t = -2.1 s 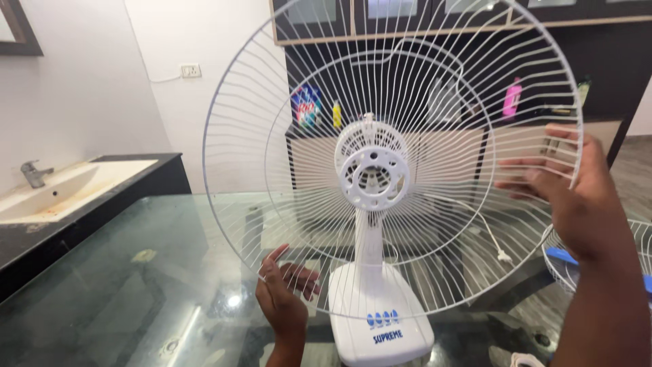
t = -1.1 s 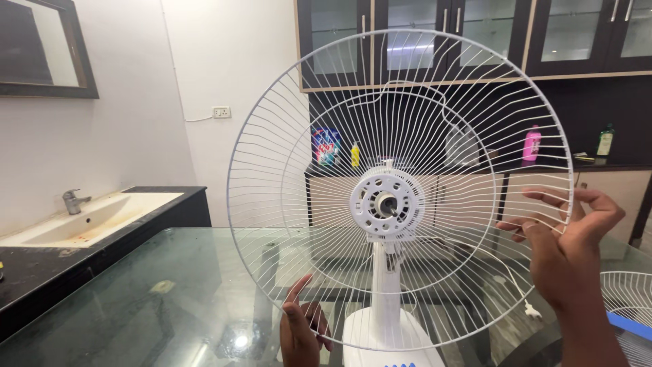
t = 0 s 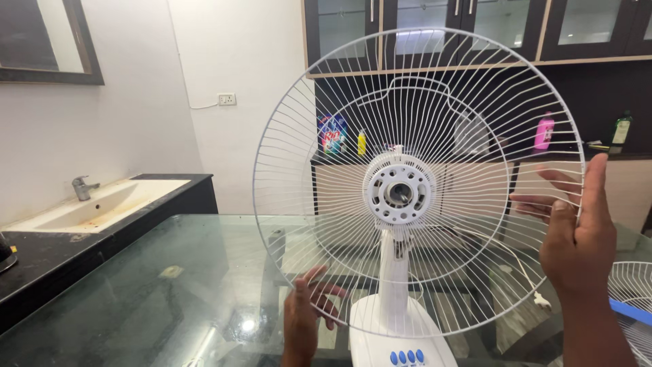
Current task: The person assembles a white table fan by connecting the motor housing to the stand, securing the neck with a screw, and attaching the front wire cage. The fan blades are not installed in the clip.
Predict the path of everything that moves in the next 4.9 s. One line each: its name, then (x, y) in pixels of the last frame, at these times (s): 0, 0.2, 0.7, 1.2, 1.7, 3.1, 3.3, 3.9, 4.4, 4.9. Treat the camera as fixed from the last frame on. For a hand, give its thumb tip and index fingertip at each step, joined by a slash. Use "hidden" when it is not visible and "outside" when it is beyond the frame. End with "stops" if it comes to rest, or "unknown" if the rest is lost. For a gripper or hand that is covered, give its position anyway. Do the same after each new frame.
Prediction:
left hand: (297, 278)/(320, 266) (307, 278)/(325, 265) (314, 282)/(322, 261) (312, 284)/(314, 257) (293, 281)/(312, 258) (292, 282)/(308, 253) (292, 286)/(308, 254) (288, 287)/(309, 262) (287, 281)/(309, 261) (292, 280)/(311, 262)
right hand: (565, 202)/(598, 156) (555, 201)/(583, 171) (553, 223)/(595, 156) (555, 225)/(587, 160) (557, 223)/(566, 178) (543, 240)/(540, 257) (537, 245)/(542, 263) (558, 214)/(555, 191) (558, 212)/(563, 187) (558, 209)/(562, 182)

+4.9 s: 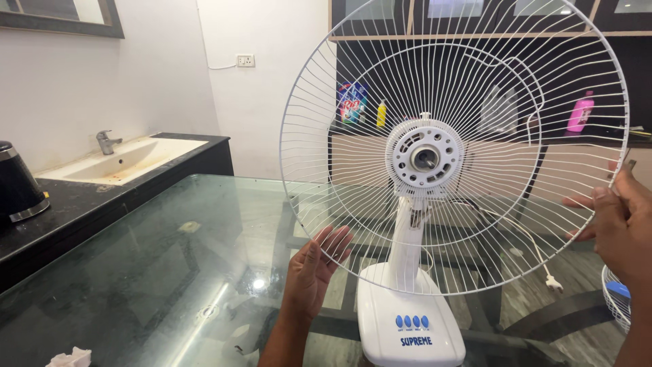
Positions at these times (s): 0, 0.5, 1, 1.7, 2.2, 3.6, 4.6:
white wire fan cage: (431, 154) (431, 152) (428, 152) (427, 152) (433, 153) (444, 172) (426, 319)
white table fan body with stand: (406, 243) (406, 243) (406, 243) (406, 243) (406, 243) (375, 245) (318, 319)
left hand: (313, 241)/(332, 226) (312, 242)/(348, 234) (313, 243)/(349, 233) (313, 247)/(350, 237) (315, 248)/(357, 243) (381, 272)/(378, 223) (294, 337)/(321, 317)
right hand: (601, 183)/(608, 154) (600, 183)/(608, 158) (600, 188)/(631, 147) (588, 187)/(625, 150) (432, 212)/(485, 151) (415, 192)/(430, 158) (407, 317)/(438, 311)

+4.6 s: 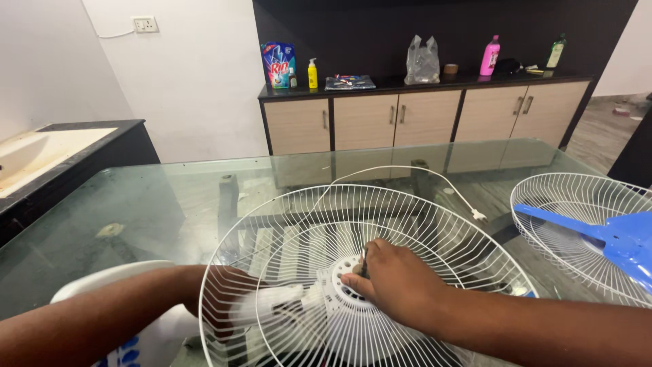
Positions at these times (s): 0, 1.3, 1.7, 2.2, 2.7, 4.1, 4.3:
white wire fan cage: (365, 280) (361, 282) (361, 278) (365, 278) (369, 286) (379, 292) (365, 292)
white plastic lock nut: (481, 310) (481, 310) (481, 310) (481, 310) (481, 310) hidden (436, 255)
left hand: (236, 328)/(265, 299) (220, 214)/(235, 217) (195, 216)/(253, 222) (193, 212)/(253, 230) (242, 236)/(254, 226) (190, 262)/(251, 233) (183, 256)/(251, 238)
right hand: (345, 282)/(376, 269) (348, 290)/(368, 264) (353, 298)/(357, 254) (357, 292)/(359, 253) (386, 301)/(376, 271) (496, 291)/(508, 266) (456, 291)/(460, 263)

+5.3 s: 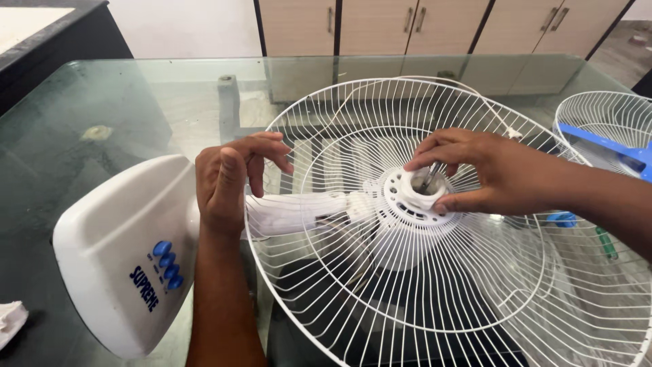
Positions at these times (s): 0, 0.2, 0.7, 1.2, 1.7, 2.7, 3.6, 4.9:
right hand: (434, 218)/(407, 169) (440, 211)/(401, 170) (429, 226)/(435, 175) (439, 213)/(406, 165) (438, 216)/(407, 172) (438, 217)/(419, 167) (448, 197)/(438, 132) (414, 214)/(403, 157)

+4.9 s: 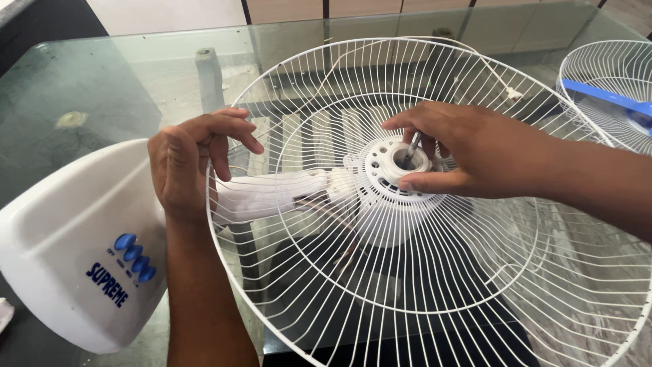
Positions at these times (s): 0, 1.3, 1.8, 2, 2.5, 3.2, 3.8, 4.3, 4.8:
white table fan body with stand: (257, 197) (257, 197) (257, 197) (257, 197) (257, 197) (246, 180) (253, 198) (247, 195) (243, 192)
white plastic lock nut: (409, 161) (414, 169) (409, 169) (406, 166) (403, 160) (402, 165) (410, 164) (410, 180) (411, 182)
left hand: (165, 136)/(247, 131) (395, 178)/(392, 135) (382, 190)/(374, 153) (374, 172)/(383, 149) (367, 144)/(362, 131) (314, 68)/(301, 51) (311, 119)/(311, 73) (300, 103)/(300, 15) (301, 94)/(299, 38)
right hand: (402, 191)/(390, 129) (409, 199)/(430, 164) (432, 196)/(420, 159) (428, 193)/(437, 159) (425, 188)/(395, 149) (402, 200)/(387, 148) (418, 203)/(417, 146) (424, 209)/(390, 160) (395, 215)/(420, 172)

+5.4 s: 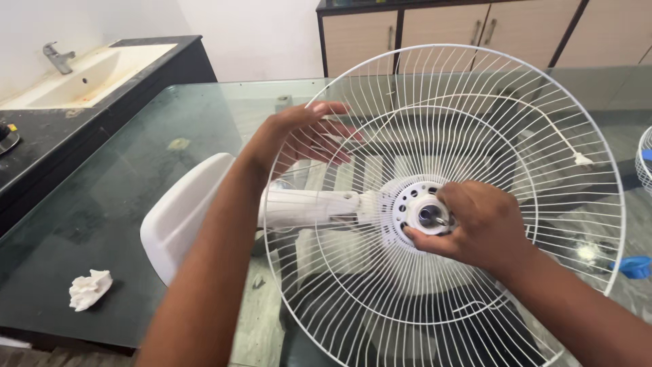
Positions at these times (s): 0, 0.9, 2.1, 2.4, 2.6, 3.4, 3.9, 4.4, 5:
white wire fan cage: (432, 213) (411, 184) (413, 189) (414, 186) (414, 185) (414, 186) stops
white table fan body with stand: (297, 208) (310, 207) (314, 213) stops
white plastic lock nut: (429, 215) (415, 180) stops
left hand: (321, 109)/(347, 110) (280, 136)/(320, 126) (282, 141)/(323, 131) stops
right hand: (412, 235)/(445, 208) (406, 205)/(424, 167) (408, 213)/(418, 167) (396, 198)/(436, 182) (406, 213)/(423, 160) (410, 209)/(412, 164) (397, 199)/(416, 159) (409, 213)/(409, 167) (402, 210)/(425, 156)

